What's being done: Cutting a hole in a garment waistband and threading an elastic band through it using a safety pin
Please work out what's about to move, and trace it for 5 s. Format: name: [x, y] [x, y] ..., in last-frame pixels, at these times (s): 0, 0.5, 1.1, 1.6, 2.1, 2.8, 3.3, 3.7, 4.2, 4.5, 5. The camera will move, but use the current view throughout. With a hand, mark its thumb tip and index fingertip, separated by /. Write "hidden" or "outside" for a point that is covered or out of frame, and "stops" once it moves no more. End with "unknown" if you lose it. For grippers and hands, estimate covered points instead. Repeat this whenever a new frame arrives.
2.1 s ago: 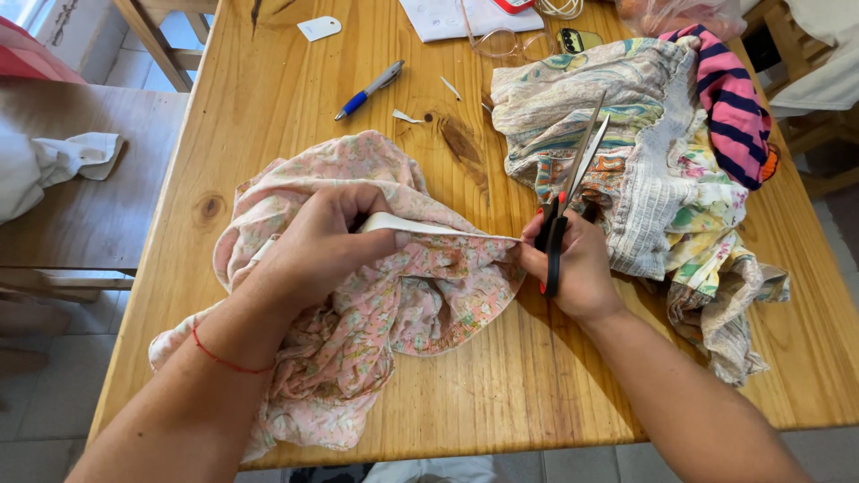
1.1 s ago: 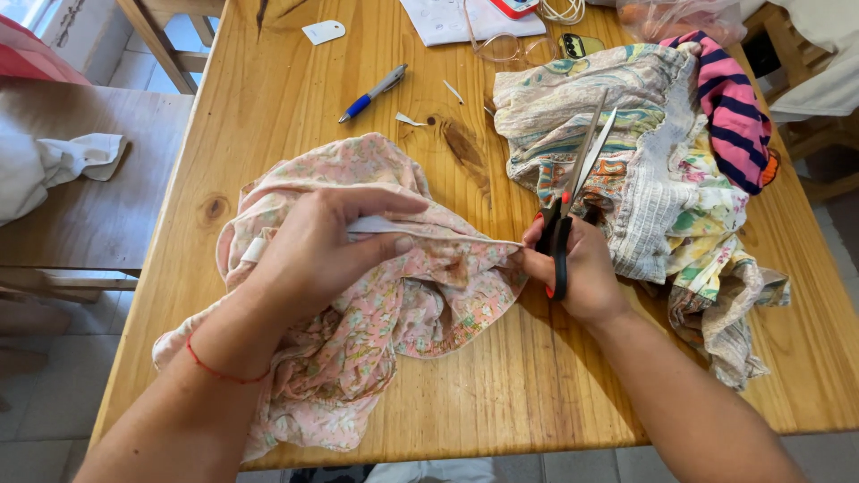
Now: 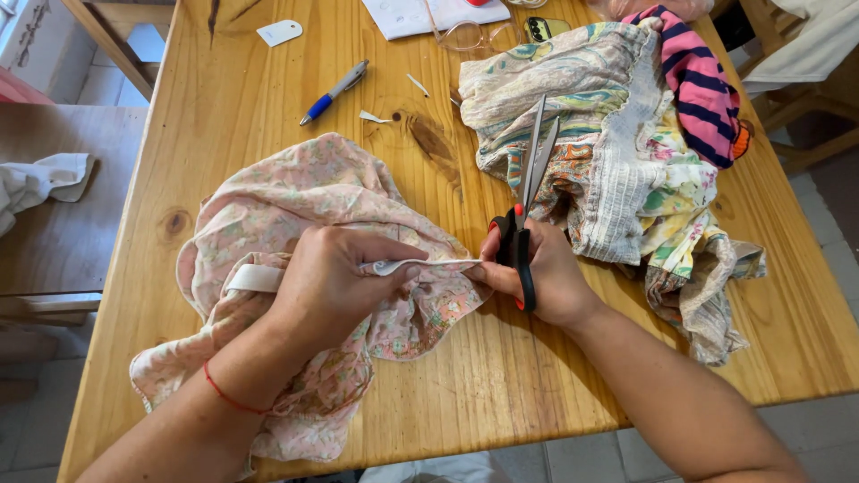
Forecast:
black and red scissors: [521, 213] [507, 235] [491, 230] [478, 258] [474, 268] [475, 271] [471, 271] stops
left hand: [415, 271]/[421, 258] [414, 261]/[425, 255] [416, 274]/[421, 265] [416, 267]/[420, 256] [414, 269]/[417, 266] [417, 274]/[421, 269] [417, 276]/[419, 269] [416, 277]/[421, 267] [416, 279]/[417, 273] [418, 278]/[421, 268] [414, 277]/[411, 275]
right hand: [469, 268]/[481, 250] [477, 279]/[481, 260] [467, 277]/[472, 260] [480, 298]/[517, 252] [488, 300]/[522, 264] [485, 292]/[524, 270] [478, 291]/[515, 269] [477, 293]/[518, 273] [472, 299]/[512, 275] [482, 294]/[518, 275] [478, 300]/[514, 276]

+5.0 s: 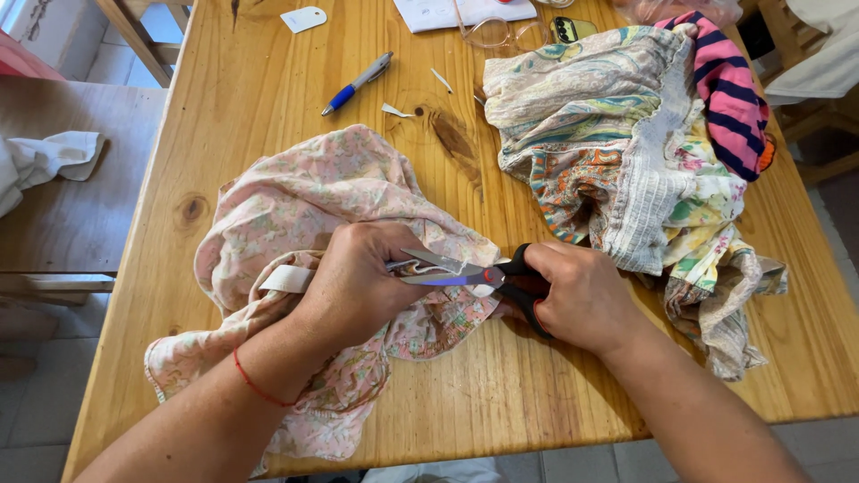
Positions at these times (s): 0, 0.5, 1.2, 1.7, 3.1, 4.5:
black and red scissors: [486, 276] [494, 270] [485, 276] [493, 269] [503, 256] [493, 267]
left hand: [440, 278]/[437, 276] [433, 271]/[435, 261] [440, 275]/[437, 267] [426, 270]/[436, 260] [361, 241]/[391, 241] [426, 259]/[429, 250]
right hand: [497, 304]/[534, 282] [505, 298]/[541, 282] [499, 303]/[532, 282] [508, 295]/[544, 282] [518, 280]/[561, 281] [509, 292]/[541, 283]

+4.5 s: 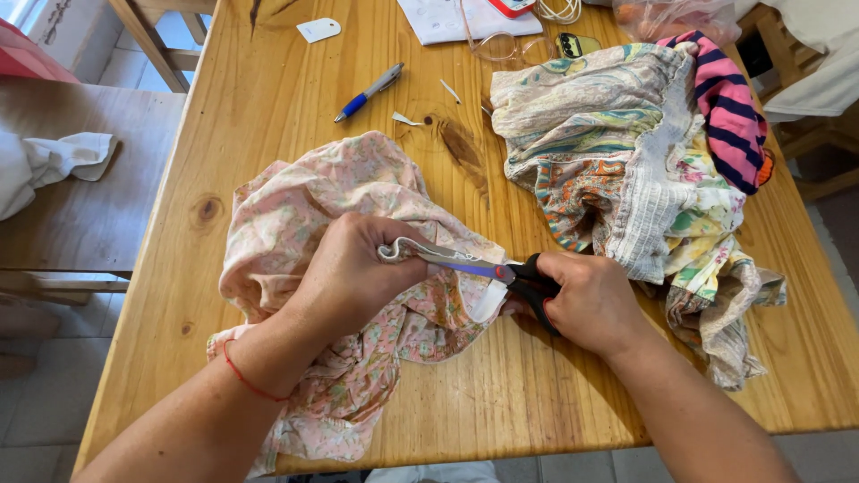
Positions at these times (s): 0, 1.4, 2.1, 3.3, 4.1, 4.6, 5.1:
left hand: [435, 261]/[438, 252] [436, 271]/[441, 257] [446, 280]/[442, 269] [442, 277]/[439, 264] [440, 277]/[436, 271] [420, 279]/[427, 266] [355, 268]/[360, 258]
right hand: [514, 297]/[545, 288] [508, 304]/[543, 287] [504, 307]/[539, 293] [504, 306]/[540, 292] [494, 319]/[533, 294] [511, 303]/[548, 291] [553, 284]/[557, 286]

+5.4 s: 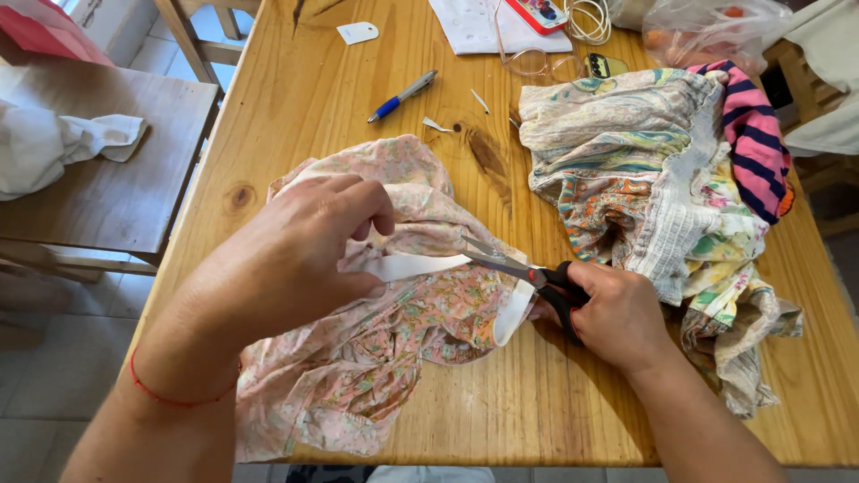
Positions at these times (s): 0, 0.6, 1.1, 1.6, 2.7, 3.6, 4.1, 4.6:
black and red scissors: [530, 275] [533, 277] [532, 281] [516, 292] [514, 293] stops
left hand: [369, 288]/[376, 238] [402, 218]/[415, 240] [429, 243]/[437, 261] [472, 291]/[473, 277] [463, 289]/[468, 278] [461, 287]/[462, 281] stops
right hand: [534, 303]/[581, 302] [530, 310]/[579, 302] [533, 312]/[572, 304] [528, 320]/[559, 308] [519, 327]/[552, 308] [521, 327]/[552, 312] [523, 325]/[557, 312] [513, 329]/[550, 311]

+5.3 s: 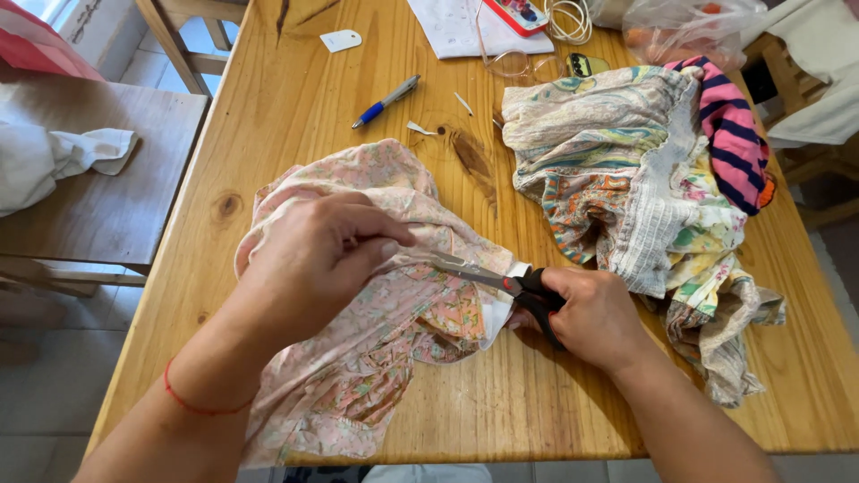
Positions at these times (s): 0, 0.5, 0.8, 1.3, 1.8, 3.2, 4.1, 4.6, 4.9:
black and red scissors: [507, 283] [526, 258] [531, 258] [538, 258] [519, 272] [499, 296] stops
pink floral garment with white elastic: [366, 293] [373, 286] [395, 304] [407, 298] [388, 296] [378, 279] stops
left hand: [390, 247]/[412, 245] [390, 377]/[359, 394] [422, 379]/[415, 402] [424, 352]/[429, 350] [411, 262]/[401, 236] [458, 291]/[461, 281] [453, 295]/[453, 288] [446, 282]/[445, 271] [454, 296]/[454, 283]
right hand: [519, 303]/[554, 307] [524, 301]/[538, 292] [531, 298]/[541, 289] [528, 302]/[551, 286] [521, 312]/[558, 306] [504, 337]/[540, 309] [504, 333]/[538, 311] [510, 325]/[543, 311] [504, 331]/[536, 308]

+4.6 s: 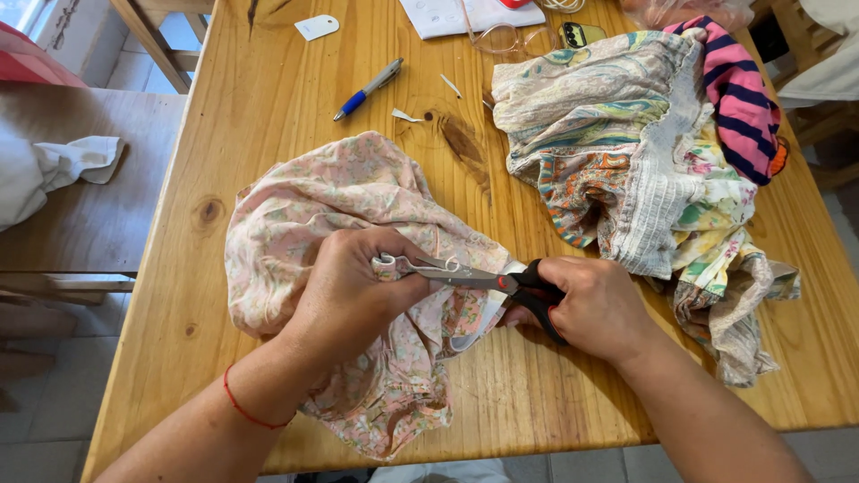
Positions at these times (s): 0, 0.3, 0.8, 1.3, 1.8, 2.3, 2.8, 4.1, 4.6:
left hand: [433, 279]/[431, 267] [443, 292]/[443, 279] [437, 285]/[434, 274] [438, 286]/[445, 275] [444, 292]/[452, 280] [430, 284]/[441, 274] [440, 295]/[451, 286] [454, 299]/[465, 290] [445, 298]/[458, 290]

